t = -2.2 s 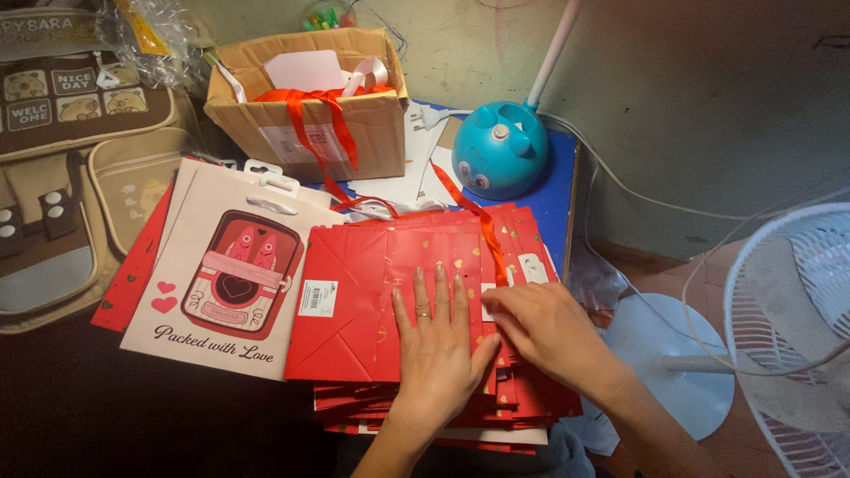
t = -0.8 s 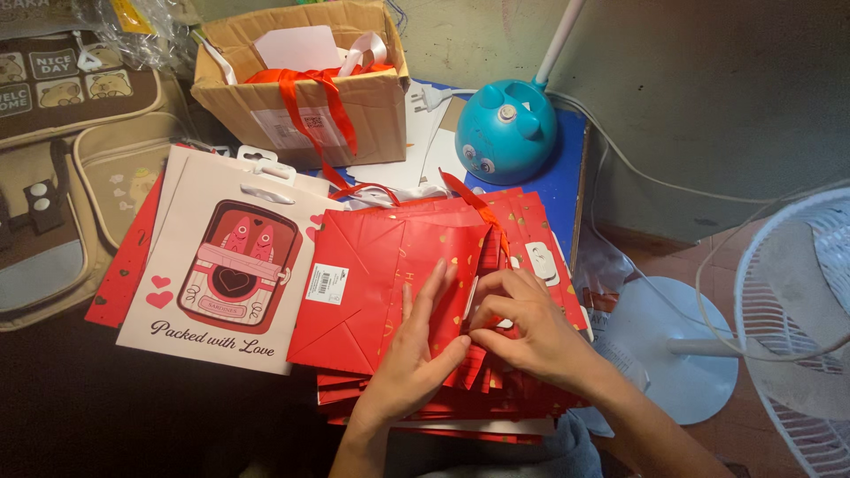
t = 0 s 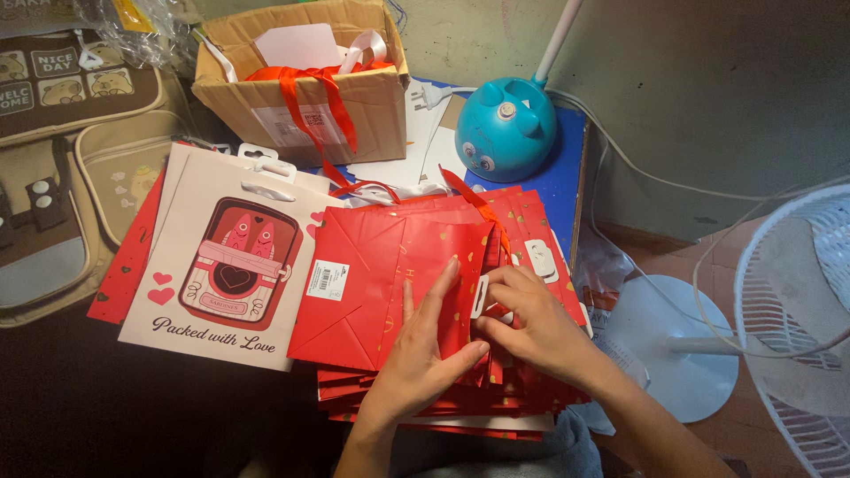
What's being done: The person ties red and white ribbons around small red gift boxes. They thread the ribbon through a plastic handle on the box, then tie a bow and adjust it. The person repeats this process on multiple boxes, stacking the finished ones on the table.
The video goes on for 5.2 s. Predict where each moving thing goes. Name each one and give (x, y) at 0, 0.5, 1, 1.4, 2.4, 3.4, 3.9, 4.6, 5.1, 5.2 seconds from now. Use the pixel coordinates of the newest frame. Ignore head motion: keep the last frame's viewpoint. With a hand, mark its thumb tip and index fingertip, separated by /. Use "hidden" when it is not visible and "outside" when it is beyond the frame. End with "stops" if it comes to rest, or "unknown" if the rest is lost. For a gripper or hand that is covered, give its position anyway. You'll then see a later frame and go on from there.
red satin ribbon: (497, 224) (498, 225) (499, 227) (501, 230) (504, 244) (505, 258) (458, 320) (430, 314) (411, 314) (408, 324)
left hand: (487, 352)/(452, 261) (488, 351)/(446, 257) (492, 352)/(450, 257) (488, 350)/(451, 259) (445, 315)/(438, 278) (453, 314)/(449, 310) (462, 329)/(452, 291) (454, 316)/(450, 305) (458, 323)/(447, 291) (458, 320)/(455, 304)
right hand: (482, 326)/(491, 314) (482, 329)/(485, 318) (486, 327)/(488, 314) (484, 329)/(491, 320) (481, 332)/(480, 314) (481, 330)/(480, 314) (482, 325)/(478, 311) (481, 327)/(484, 318) (480, 341)/(479, 318) (478, 343)/(477, 308)

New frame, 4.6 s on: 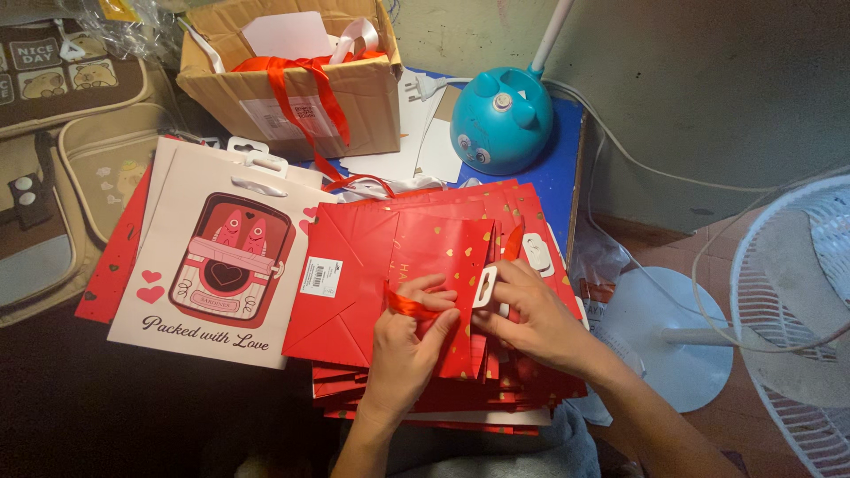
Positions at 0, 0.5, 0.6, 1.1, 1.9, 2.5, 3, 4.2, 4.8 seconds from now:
red paper gift bag with gold hearts: (389, 291) (389, 292) (389, 292) (388, 289) (391, 283) (389, 285) (390, 281) (391, 309) (391, 309)
red satin ribbon: (425, 309) (407, 309) (403, 320) (380, 320) (367, 341) (390, 330) (373, 334) (414, 354) (427, 343)
left hand: (450, 310)/(445, 300) (454, 318)/(442, 286) (454, 315)/(451, 299) (413, 302)/(416, 300) (302, 294)/(307, 256) (373, 262)/(380, 232) (332, 269)/(352, 240) (435, 273)/(435, 272) (446, 265)/(434, 271)
right hand: (477, 321)/(480, 312) (476, 336)/(475, 312) (474, 338)/(473, 303) (480, 327)/(470, 289) (489, 306)/(472, 272) (487, 309)/(472, 274) (488, 306)/(473, 269) (488, 321)/(472, 289) (485, 310)/(476, 294)

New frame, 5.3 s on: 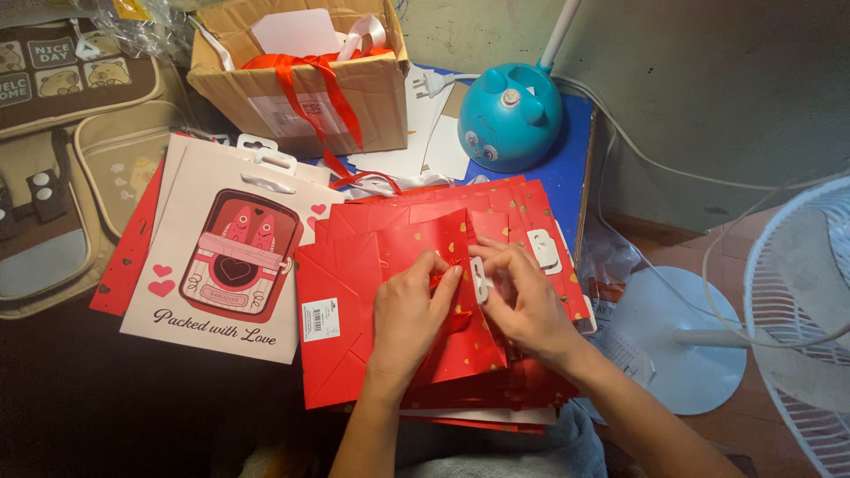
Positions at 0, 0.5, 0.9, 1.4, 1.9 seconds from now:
red satin ribbon: (442, 327) (416, 351) (420, 346) (426, 349) (422, 337)
left hand: (457, 268)/(443, 276) (451, 268)/(444, 284) (439, 261)/(441, 285) (455, 263)/(446, 282) (434, 253)/(431, 295)
right hand: (484, 287)/(485, 272) (499, 251)/(494, 243) (500, 245)/(492, 228) (486, 273)/(477, 260) (495, 247)/(496, 244)

